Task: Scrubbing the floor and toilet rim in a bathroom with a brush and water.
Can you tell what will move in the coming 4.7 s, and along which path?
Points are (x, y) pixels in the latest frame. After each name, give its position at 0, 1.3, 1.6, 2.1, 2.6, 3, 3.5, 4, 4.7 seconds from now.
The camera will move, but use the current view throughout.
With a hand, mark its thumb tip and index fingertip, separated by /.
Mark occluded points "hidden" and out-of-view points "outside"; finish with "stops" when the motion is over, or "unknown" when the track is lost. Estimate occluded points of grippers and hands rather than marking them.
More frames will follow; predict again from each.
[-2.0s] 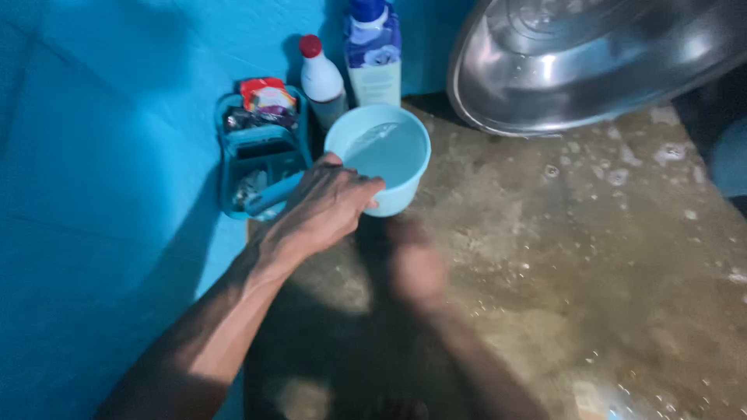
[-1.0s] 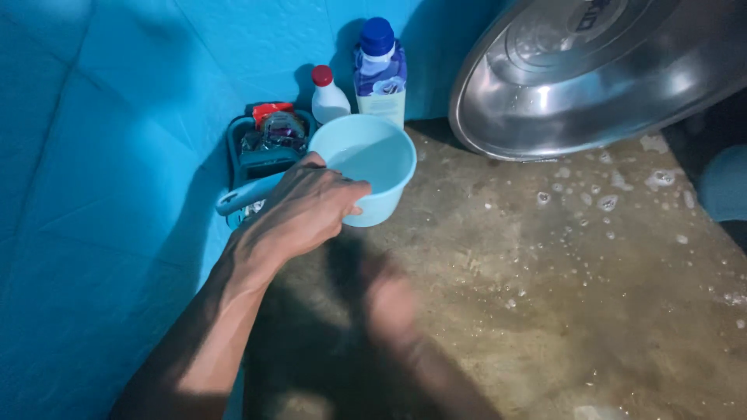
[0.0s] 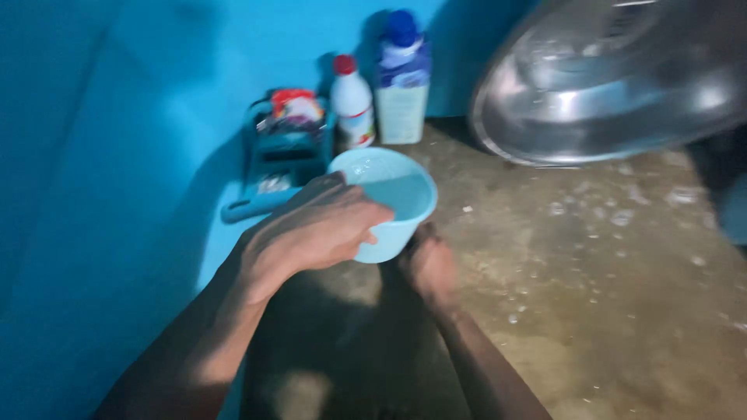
light blue plastic water dipper: (381, 201) (395, 253) (420, 258) (448, 215) (485, 228) (612, 292) (574, 249) (557, 259) (703, 354)
black and blue scrub brush: (410, 246) (420, 287) (507, 217) (502, 290) (526, 292) (671, 348) (595, 327) (640, 369) outside
left hand: (368, 243)/(373, 233) (381, 294)/(396, 283) (396, 296)/(407, 295) (430, 254)/(443, 249) (462, 274)/(471, 267) (555, 322)/(555, 324) (541, 283)/(562, 281) (527, 297)/(548, 295) (665, 381)/(667, 382)
right hand: (403, 250)/(410, 226) (438, 271)/(439, 249) (504, 236)/(519, 207) (520, 320)/(526, 296) (514, 343)/(532, 293) (669, 366)/(701, 357) (600, 373)/(618, 336) (645, 399)/(666, 373) outside

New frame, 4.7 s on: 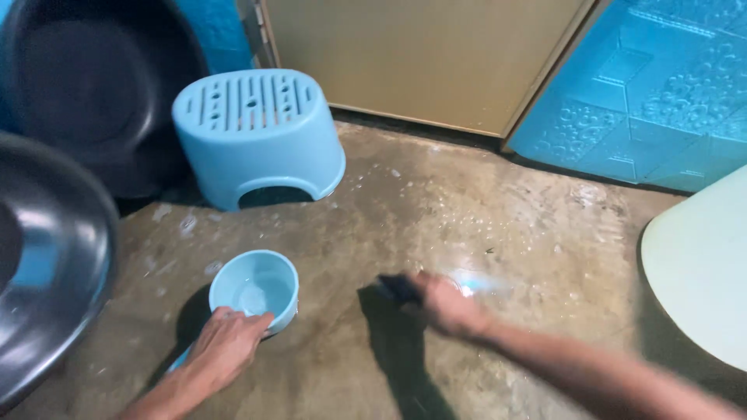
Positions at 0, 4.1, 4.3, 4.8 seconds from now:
light blue plastic water dipper: (254, 292) (283, 287) (295, 272) (280, 287)
black and blue scrub brush: (400, 288) (499, 157) (375, 197) (390, 179)
left hand: (263, 332)/(269, 326) (301, 331)/(304, 318) (303, 318)/(315, 302) (288, 340)/(302, 319)
right hand: (409, 305)/(405, 278) (494, 165)/(502, 147) (397, 210)/(383, 182) (407, 195)/(397, 162)

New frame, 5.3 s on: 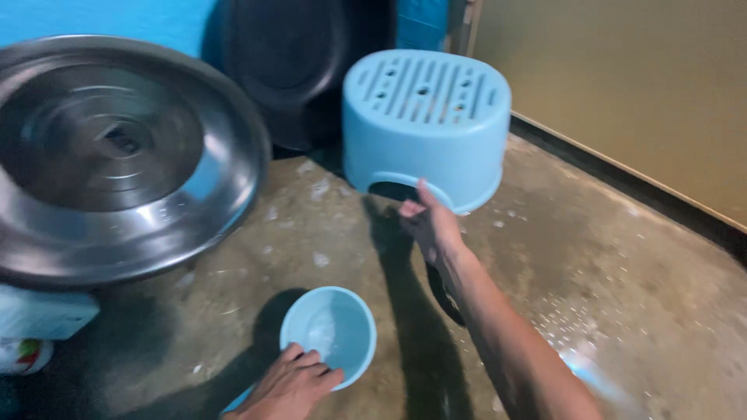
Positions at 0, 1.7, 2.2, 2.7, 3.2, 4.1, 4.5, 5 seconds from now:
light blue plastic water dipper: (328, 336) (249, 371) (258, 243) (260, 221) (264, 222) (273, 228) (285, 224) (281, 218)
black and blue scrub brush: (447, 292) (447, 292) (321, 234) (370, 213) (413, 182) (335, 184) (357, 199) (347, 169)
light blue plastic step stool: (426, 128) (139, 329) stops
left hand: (318, 394)/(334, 374) (242, 412)/(251, 394) (289, 273)/(302, 252) (272, 254)/(277, 244) (271, 267)/(284, 246) (280, 272)/(294, 252) (289, 269)/(304, 248) (287, 260)/(301, 240)
right hand: (415, 187)/(409, 195) (348, 293)/(358, 271) (314, 255)/(325, 222) (361, 227)/(376, 213) (402, 180)/(420, 174) (357, 187)/(361, 186) (381, 196)/(387, 190) (352, 177)/(355, 176)

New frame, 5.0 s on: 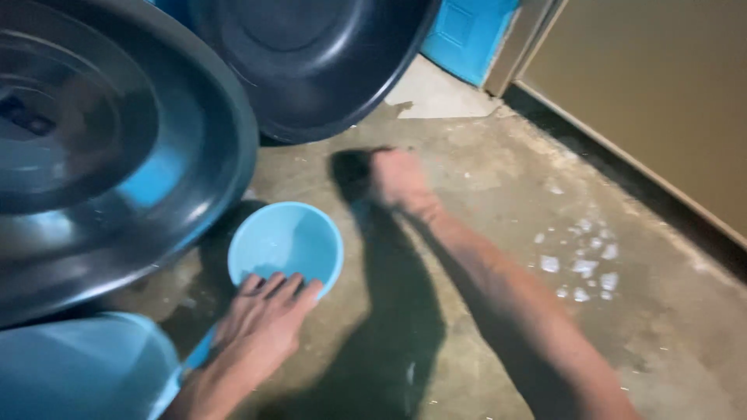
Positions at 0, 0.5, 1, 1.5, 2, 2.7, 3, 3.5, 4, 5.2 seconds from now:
light blue plastic water dipper: (285, 251) (274, 254) (298, 299) (366, 390) (368, 382) (382, 394) (377, 393) outside outside outside
black and blue scrub brush: (371, 169) (519, 156) (439, 415) outside outside outside outside outside outside outside
left hand: (292, 318)/(315, 287) (289, 316)/(306, 287) (331, 356)/(336, 328) outside outside outside outside outside outside outside
right hand: (379, 182)/(383, 180) (505, 168)/(510, 156) (438, 415)/(438, 364) outside outside/(656, 419) outside outside outside outside outside

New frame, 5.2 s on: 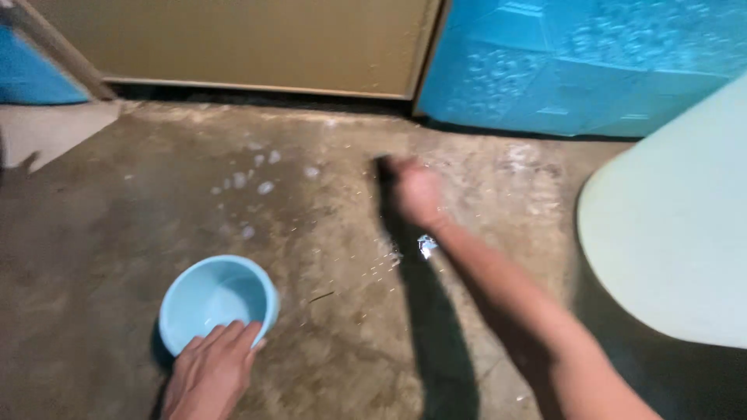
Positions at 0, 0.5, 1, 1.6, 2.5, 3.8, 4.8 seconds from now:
light blue plastic water dipper: (218, 306) (124, 358) (249, 313) (85, 377) outside outside hidden
black and blue scrub brush: (388, 175) (459, 277) (330, 336) (238, 306) hidden hidden hidden
left hand: (257, 348)/(257, 328) (173, 384)/(166, 362) (267, 361)/(276, 345) (148, 404)/(144, 380) (480, 105)/(507, 70) outside unknown
right hand: (402, 184)/(394, 165) (464, 299)/(465, 266) (357, 367)/(337, 323) (216, 389)/(219, 325) (718, 296)/(716, 301) outside unknown

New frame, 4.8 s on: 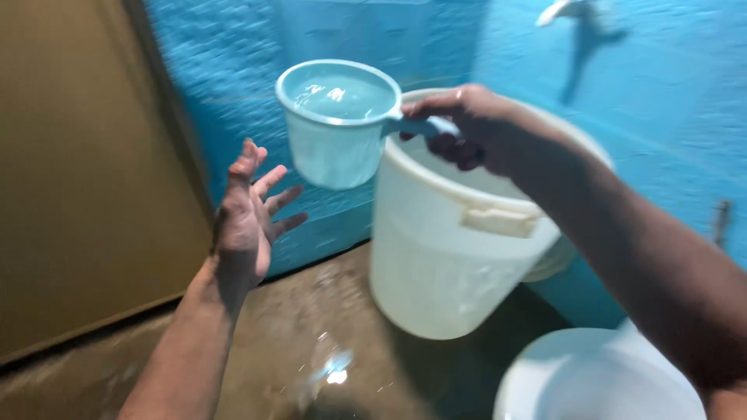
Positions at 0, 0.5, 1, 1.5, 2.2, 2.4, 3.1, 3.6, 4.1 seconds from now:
light blue plastic water dipper: (340, 121) outside outside outside outside outside outside outside outside
black and blue scrub brush: hidden outside outside outside outside outside outside outside (211, 385)
left hand: (246, 153)/(257, 154) outside outside outside outside outside outside outside outside
right hand: (407, 106)/(407, 139) outside outside outside outside outside outside outside (219, 397)/(219, 370)

